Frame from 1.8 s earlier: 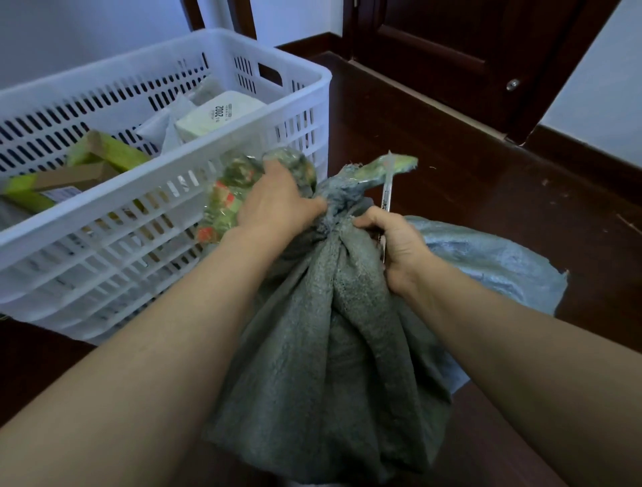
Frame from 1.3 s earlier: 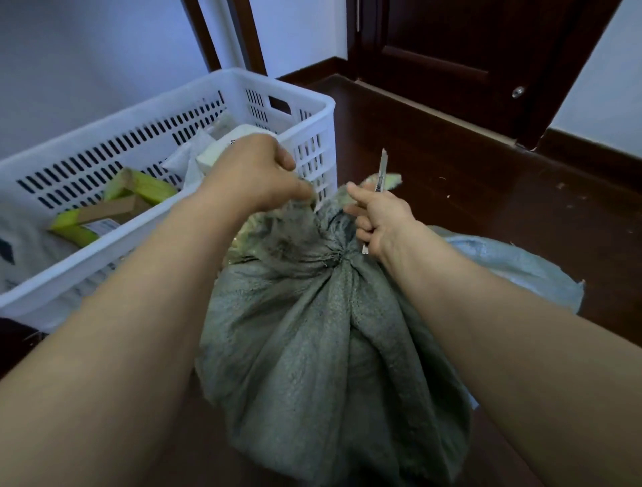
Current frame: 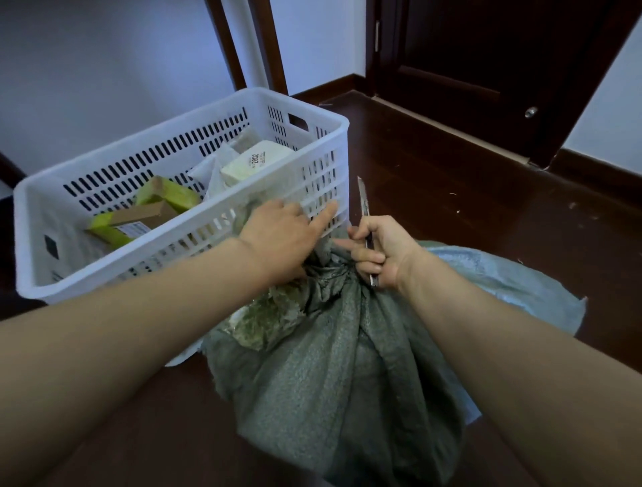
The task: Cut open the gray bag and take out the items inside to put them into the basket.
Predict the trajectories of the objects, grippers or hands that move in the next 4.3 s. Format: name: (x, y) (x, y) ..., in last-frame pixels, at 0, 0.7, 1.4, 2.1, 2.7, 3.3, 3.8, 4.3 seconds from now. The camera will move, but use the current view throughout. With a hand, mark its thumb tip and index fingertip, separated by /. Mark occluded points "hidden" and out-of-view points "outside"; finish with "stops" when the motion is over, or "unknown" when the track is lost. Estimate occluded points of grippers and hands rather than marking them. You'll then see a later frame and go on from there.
gray woven bag: (346, 346) (359, 369) (356, 346) (356, 352) (351, 359) (359, 364) (364, 358) (362, 359)
metal utility knife: (367, 229) (363, 248) (352, 243) (354, 247) (328, 292) (323, 286) (326, 278) (321, 268)
white zip tie: hidden hidden (321, 270) (312, 281) (304, 291) (301, 268) (304, 259) (309, 258)
left hand: (311, 262)/(333, 198) (323, 348)/(315, 288) (307, 285)/(294, 247) (315, 266)/(311, 270) (296, 280)/(293, 292) (289, 260)/(281, 260) (293, 253)/(286, 253) (299, 248)/(294, 252)
right hand: (356, 241)/(360, 234) (349, 281)/(352, 266) (327, 273)/(339, 260) (328, 255)/(337, 262) (322, 272)/(311, 291) (313, 280)/(312, 305) (328, 280)/(335, 291) (325, 291)/(324, 290)

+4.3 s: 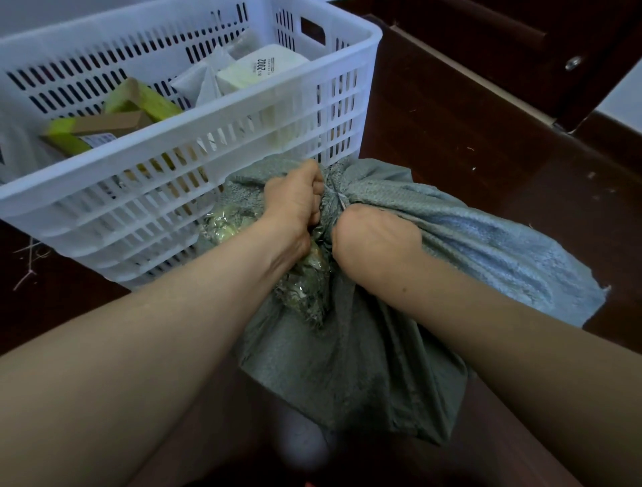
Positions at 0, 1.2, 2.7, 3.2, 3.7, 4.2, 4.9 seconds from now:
gray woven bag: (361, 311) (366, 303) (369, 302) (367, 259) stops
metal utility knife: (343, 205) (359, 253) (356, 203) (404, 159) (421, 144) (436, 125) hidden
white zip tie: (331, 191) hidden (371, 112) (376, 127) (370, 144) (365, 119) hidden
left hand: (318, 178)/(314, 180) (324, 171)/(322, 178) (336, 113)/(327, 121) (349, 149)/(357, 155) (349, 142)/(346, 151) (321, 122)/(323, 132) unknown
right hand: (346, 232)/(343, 231) (333, 210)/(339, 229) (347, 206)/(353, 237) (383, 116)/(376, 156) (391, 135)/(395, 140) (403, 120)/(401, 128) unknown

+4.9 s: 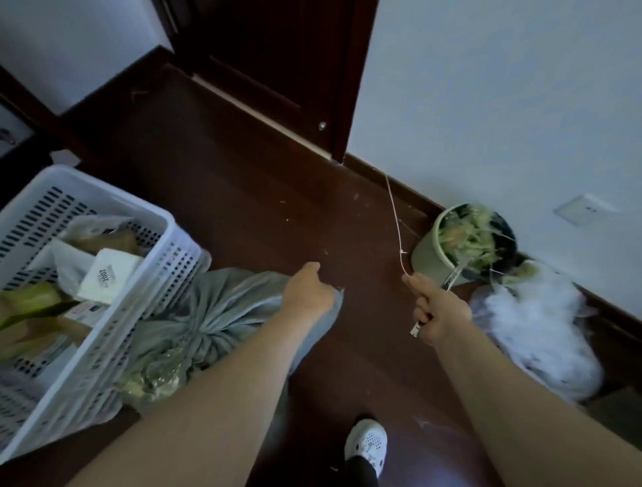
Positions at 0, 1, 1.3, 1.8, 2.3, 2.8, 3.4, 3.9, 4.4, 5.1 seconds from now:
gray woven bag: (216, 326) (216, 326) (216, 326) (216, 326) (216, 326) (216, 326) (216, 326) (243, 345) (243, 346) (227, 354)
metal utility knife: (441, 294) (568, 206) (528, 214) (554, 177) (440, 310) (211, 435) (166, 356) (215, 325) (212, 318) (199, 321)
white zip tie: (397, 229) (543, 199) hidden hidden hidden hidden hidden hidden hidden hidden
left hand: (328, 286)/(318, 265) (530, 199)/(514, 206) (521, 196)/(508, 200) (542, 194)/(511, 194) (412, 382)/(359, 372) outside (90, 440)/(95, 426) (220, 364)/(165, 341) (194, 357)/(141, 341) (156, 354)/(149, 329)
right hand: (404, 283)/(408, 279) (554, 218)/(552, 216) (529, 229)/(523, 230) (545, 200)/(545, 193) (435, 356)/(424, 343) (202, 482)/(193, 482) (167, 381)/(159, 382) (208, 333)/(212, 336) (210, 328)/(208, 333) (186, 330)/(199, 332)

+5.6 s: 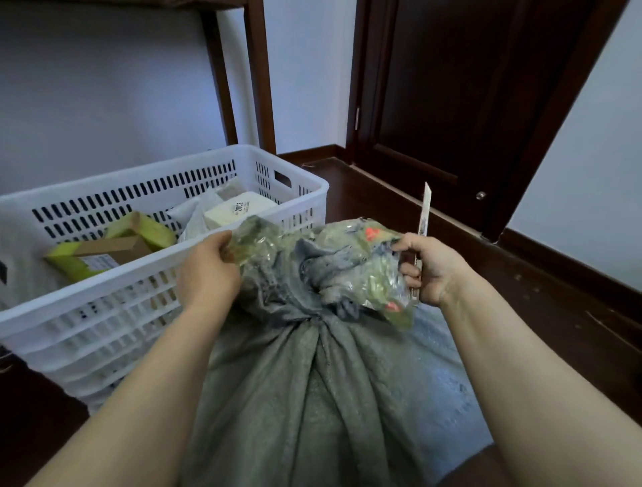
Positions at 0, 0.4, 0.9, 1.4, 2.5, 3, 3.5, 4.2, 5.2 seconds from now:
gray woven bag: (331, 367) (338, 376) (324, 366) (326, 368) (336, 358) (338, 357) (342, 356) (331, 358) (329, 358)
metal utility knife: (421, 239) (377, 216) (383, 215) (360, 223) (347, 214) (329, 230) (339, 236) (319, 226) (302, 238)
left hand: (227, 256)/(227, 227) (337, 258)/(323, 215) (301, 237)/(272, 238) (298, 221)/(300, 231) (291, 222)/(293, 226) (296, 222)/(293, 222) (292, 218)/(294, 219) (303, 220)/(301, 221) (283, 228)/(283, 222)
right hand: (388, 248)/(388, 245) (349, 222)/(338, 239) (348, 214)/(351, 224) (316, 234)/(323, 234) (337, 207)/(325, 226) (326, 227)/(321, 250) (330, 243)/(338, 253) (325, 232)/(327, 238) (313, 248)/(311, 243)

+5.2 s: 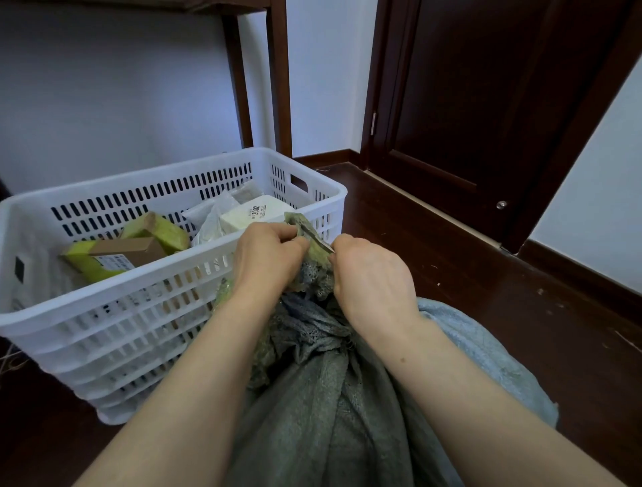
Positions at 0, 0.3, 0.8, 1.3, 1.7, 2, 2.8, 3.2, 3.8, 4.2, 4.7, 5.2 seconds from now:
gray woven bag: (346, 372) (344, 377) (345, 383) (352, 382) (351, 379) (353, 381) (358, 383) (363, 376) (366, 376) (365, 373) (350, 375) (348, 376)
metal utility knife: (326, 246) (331, 238) (374, 228) (367, 229) (368, 224) (375, 230) (371, 221) (379, 263) (385, 270) (376, 266) (334, 248) (328, 249)
left hand: (305, 235)/(304, 228) (323, 263)/(339, 267) (333, 258)/(343, 249) (322, 246)/(325, 235) (345, 233)/(344, 232) (347, 249)/(338, 233) (331, 241)/(327, 247) (323, 229)/(312, 229) (323, 227)/(313, 229) (321, 224)/(313, 225) (308, 225)/(304, 242) (309, 237)/(307, 252)
right hand: (337, 257)/(335, 252) (343, 251)/(342, 247) (339, 234)/(350, 246) (343, 239)/(346, 244) (346, 241)/(348, 243) (344, 236)/(348, 243) (357, 217)/(350, 242) (359, 265)/(353, 280) (355, 263)/(348, 285) (354, 263)/(345, 275) (332, 252)/(343, 266) (328, 256)/(339, 272)

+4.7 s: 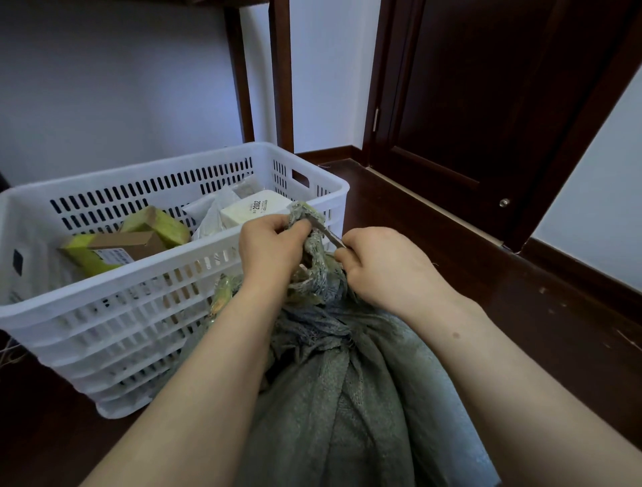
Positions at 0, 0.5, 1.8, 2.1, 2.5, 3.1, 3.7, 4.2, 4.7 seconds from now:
gray woven bag: (351, 372) (349, 372) (351, 377) (356, 378) (358, 378) (358, 378) (378, 376) (370, 377) (358, 381)
metal utility knife: (337, 243) (330, 243) (373, 228) (387, 229) (394, 227) (395, 221) (416, 231) (377, 239) (351, 257)
left hand: (310, 220)/(306, 237) (311, 231)/(309, 247) (345, 238)/(327, 229) (334, 247)/(331, 231) (352, 250)/(349, 234) (327, 248)/(345, 247) (332, 250)/(335, 235) (332, 244)/(333, 231) (309, 252)/(314, 234)
right hand: (335, 246)/(346, 261) (330, 250)/(342, 267) (335, 236)/(347, 245) (349, 245)/(354, 245) (358, 231)/(366, 232) (349, 245)/(360, 227) (410, 237)/(407, 241) (387, 234)/(393, 236) (372, 247)/(376, 255)

